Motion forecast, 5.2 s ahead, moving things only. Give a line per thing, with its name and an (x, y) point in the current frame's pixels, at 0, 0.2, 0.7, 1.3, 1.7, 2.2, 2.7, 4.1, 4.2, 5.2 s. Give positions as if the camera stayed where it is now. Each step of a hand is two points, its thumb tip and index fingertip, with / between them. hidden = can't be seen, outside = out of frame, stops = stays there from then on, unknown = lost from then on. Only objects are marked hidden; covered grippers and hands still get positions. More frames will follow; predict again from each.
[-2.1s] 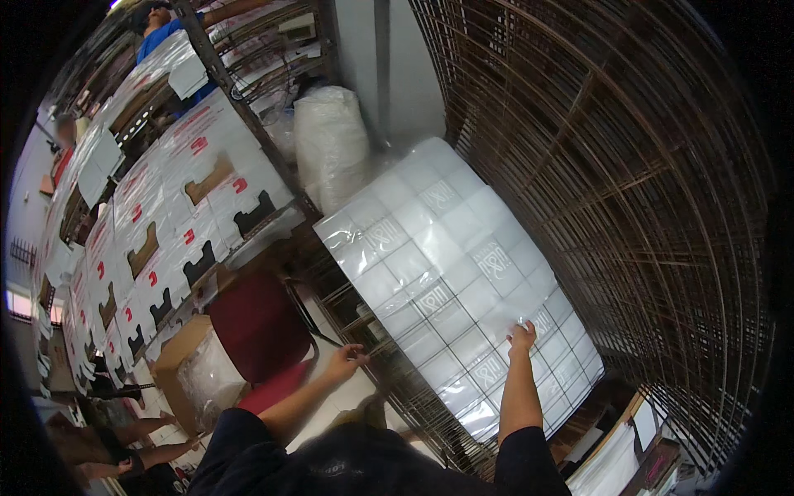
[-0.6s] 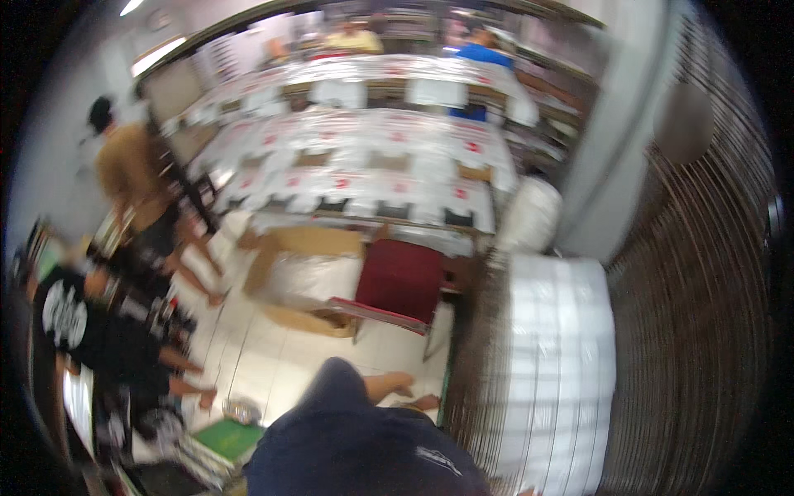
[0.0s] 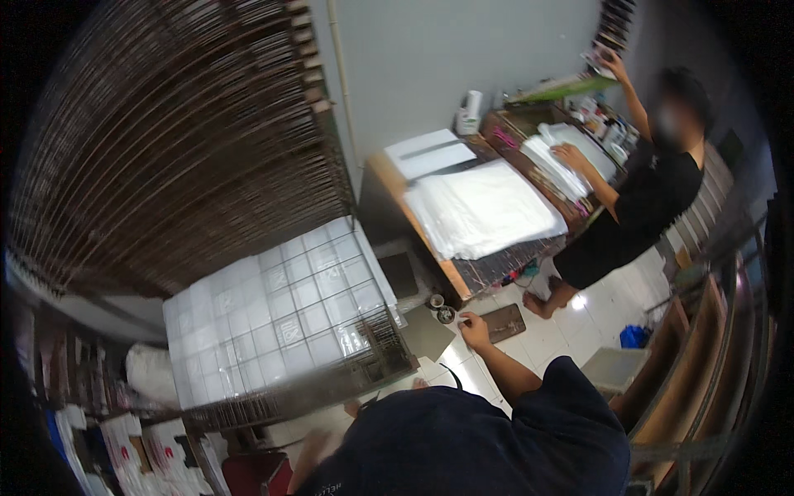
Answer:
translucent plastic bag with white logo: (564, 155) (564, 155) (564, 155) (495, 201) (546, 270) (524, 315) (228, 331) (241, 350) (241, 350) (245, 355)
left hand: (332, 435)/(327, 428) (335, 397)/(329, 394) (327, 429)/(326, 426) (351, 385)/(346, 387) (441, 235)/(450, 271) (419, 295)/(418, 298) (189, 352)/(188, 346) (232, 397)/(226, 401) (231, 397)/(225, 401) (262, 435)/(253, 435)
right hand: (461, 324)/(462, 316) (491, 339)/(491, 332) (493, 237)/(500, 232) (497, 234)/(508, 228) (560, 298)/(577, 264) (541, 308)/(543, 273) (298, 293)/(292, 286) (305, 345)/(308, 340) (305, 345)/(308, 340) (353, 337)/(358, 333)

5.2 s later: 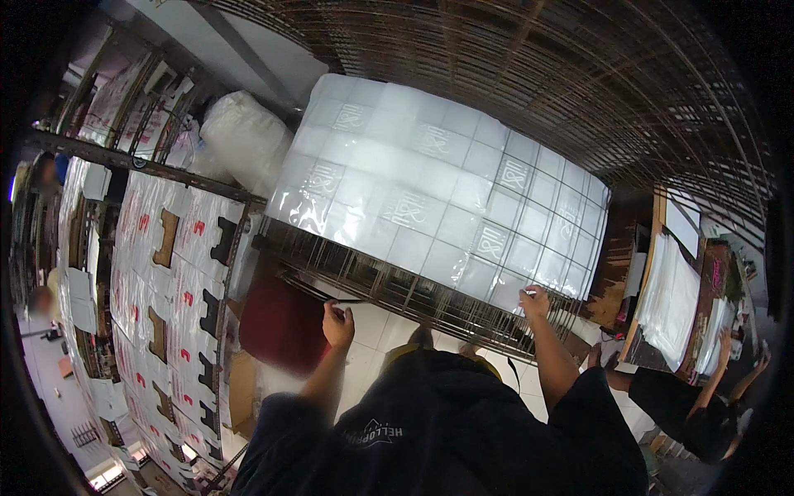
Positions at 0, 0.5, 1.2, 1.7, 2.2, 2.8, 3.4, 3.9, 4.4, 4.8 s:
translucent plastic bag with white logo: hidden (724, 360) (724, 360) (708, 359) (703, 465) (707, 461) (704, 443) (695, 427) (657, 411) (580, 341)
left hand: (348, 308)/(336, 302) (378, 321)/(367, 309) (394, 341)/(376, 322) (521, 337)/(514, 319) (674, 365)/(671, 373) (668, 362)/(677, 359) (670, 352)/(683, 341) (666, 348)/(681, 334) (549, 356)/(577, 345) (484, 300)/(484, 287)
right hand: (520, 293)/(524, 290) (596, 328)/(599, 325) (653, 363)/(650, 344) (671, 318)/(671, 316) (667, 448)/(683, 427) (670, 444)/(682, 423) (676, 435)/(689, 411) (663, 439)/(688, 400) (664, 422)/(686, 385) (641, 323)/(647, 303)

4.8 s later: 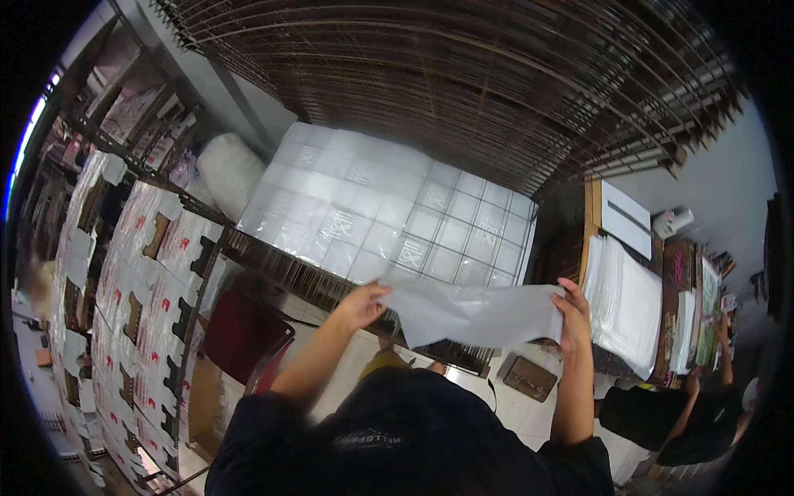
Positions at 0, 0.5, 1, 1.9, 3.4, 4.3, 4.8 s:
translucent plastic bag with white logo: (474, 312) (445, 199) stops
translucent plastic bag with white logo: hidden hidden hidden (625, 285) (594, 402) (429, 251) (419, 263)
left hand: (386, 287)/(390, 279) (369, 206)/(368, 193) (336, 272)/(324, 260) (348, 298)/(345, 286) (559, 332)/(558, 331) (353, 271)/(351, 270) (348, 281)/(344, 275)
right hand: (555, 298)/(559, 279) (515, 243)/(515, 226) (494, 243)/(498, 229) (522, 267)/(530, 259) (629, 452)/(638, 439) (492, 293)/(494, 289) (478, 302)/(480, 299)

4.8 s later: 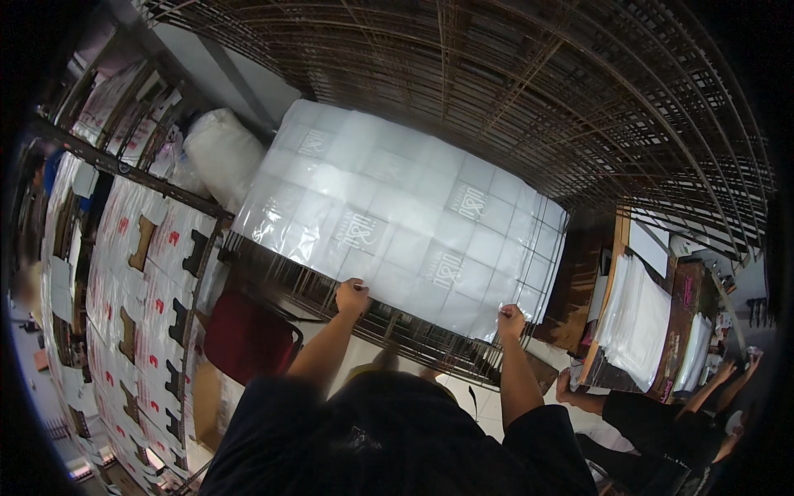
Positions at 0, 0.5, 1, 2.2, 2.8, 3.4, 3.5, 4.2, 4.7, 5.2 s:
translucent plastic bag with white logo: hidden hidden hidden hidden (659, 330) (659, 330) (659, 330) (645, 332) (620, 393) (555, 429)
left hand: (366, 290)/(361, 282) (365, 287)/(359, 280) (362, 287)/(356, 279) (335, 321)/(320, 300) (358, 332)/(344, 314) (363, 369)/(343, 352) (361, 374)/(338, 357) (422, 363)/(410, 349) (561, 362)/(558, 375) (537, 382)/(536, 377)
right hand: (502, 314)/(503, 311) (501, 312)/(502, 309) (500, 314)/(501, 310) (515, 378)/(520, 372) (562, 371)/(566, 368) (628, 389)/(628, 365) (627, 383)/(627, 360) (641, 358)/(639, 353) (629, 405)/(635, 398) (604, 424)/(608, 415)

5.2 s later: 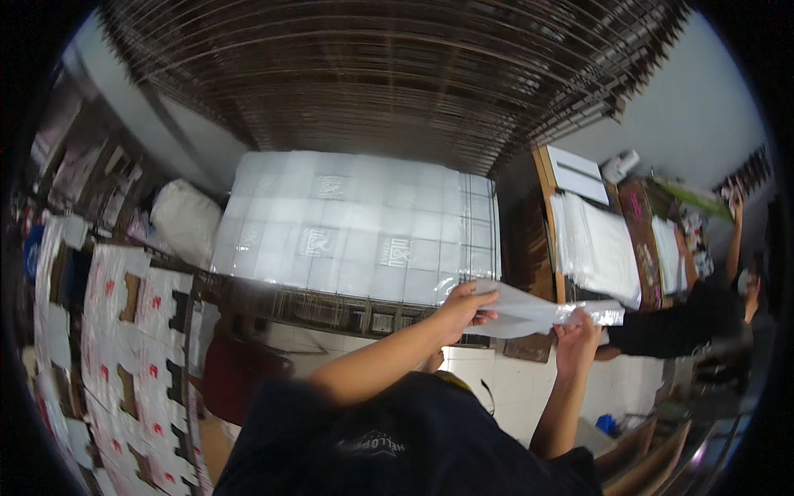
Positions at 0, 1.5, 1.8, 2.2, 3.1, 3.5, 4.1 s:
translucent plastic bag with white logo: (527, 312) (463, 233) (460, 229) (458, 227) (467, 216) stops
hinged wire drying rack shelf: hidden hidden hidden hidden (459, 102) (439, 82) (413, 131)
left hand: (497, 291)/(497, 292) (421, 276)/(413, 269) (419, 271)/(410, 266) (419, 269)/(409, 263) (421, 98)/(414, 94) (378, 39)/(383, 33) (362, 81)/(371, 78)
right hand: (587, 310)/(588, 304) (495, 288)/(500, 285) (495, 282)/(496, 281) (496, 281)/(496, 280) (541, 279)/(543, 275) (595, 290)/(597, 287) (617, 294)/(614, 282)

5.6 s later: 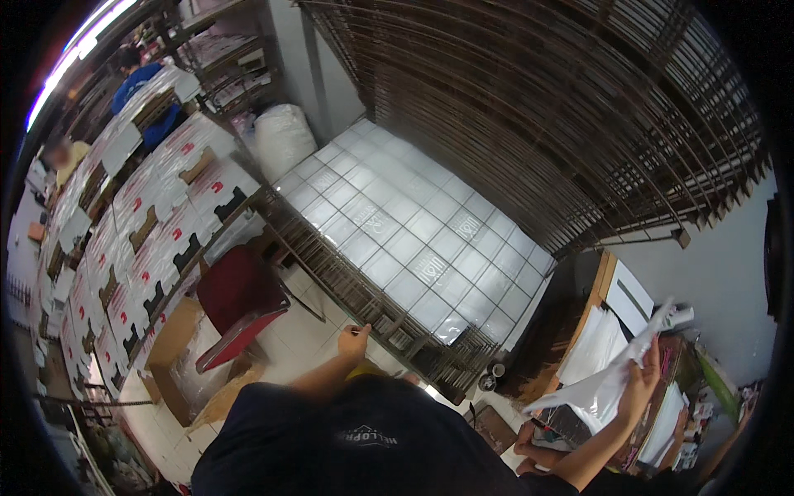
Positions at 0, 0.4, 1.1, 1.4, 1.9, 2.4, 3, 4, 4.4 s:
translucent plastic bag with white logo: (608, 378) (502, 301) (293, 163) (333, 156) (371, 158) (372, 157) (377, 162) stops
left hand: (367, 327)/(360, 331) (308, 306)/(299, 303) (253, 321)/(248, 320) (254, 333)/(249, 330) (255, 346)/(247, 339) (254, 343)/(247, 339) (254, 349)/(245, 341) (252, 338)/(244, 334) (255, 305)/(253, 310)
right hand: (632, 366)/(655, 338) (508, 302)/(500, 270) (349, 145)/(341, 129) (370, 172)/(381, 160) (396, 187)/(407, 175) (392, 180)/(403, 172) (395, 184)/(407, 177) (395, 179)/(408, 175) (419, 256)/(430, 249)

